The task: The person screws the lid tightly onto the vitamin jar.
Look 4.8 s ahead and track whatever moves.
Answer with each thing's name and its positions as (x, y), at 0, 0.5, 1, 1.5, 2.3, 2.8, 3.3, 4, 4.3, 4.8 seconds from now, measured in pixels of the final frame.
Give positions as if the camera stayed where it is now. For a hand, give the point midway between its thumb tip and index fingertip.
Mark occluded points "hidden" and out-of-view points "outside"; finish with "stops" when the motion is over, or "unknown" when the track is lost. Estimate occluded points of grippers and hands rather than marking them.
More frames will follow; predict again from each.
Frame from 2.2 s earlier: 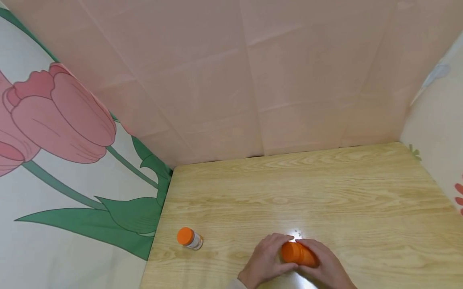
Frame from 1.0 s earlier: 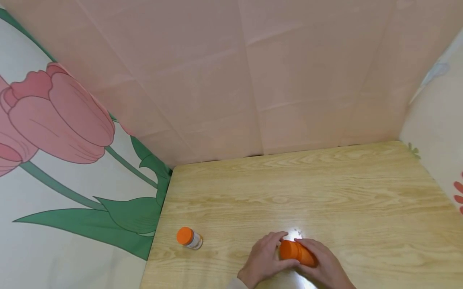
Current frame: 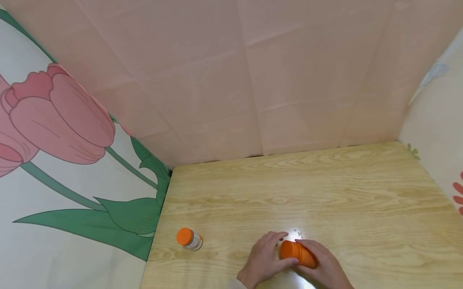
left hand: (303, 248) (303, 251) (304, 254) (303, 252) (304, 252) (306, 257) (303, 252) (306, 255) stops

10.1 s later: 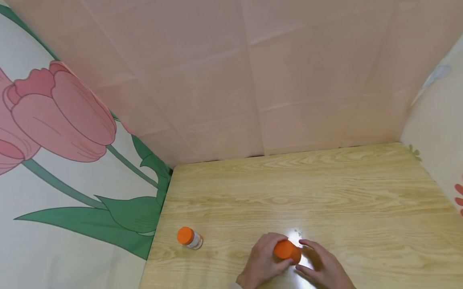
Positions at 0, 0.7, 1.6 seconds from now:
solid orange vitamin jar: (292, 253) (260, 242) (235, 238)
orange screw lid: (284, 250) (257, 238) (231, 235)
left hand: (299, 251) (271, 238) (245, 235)

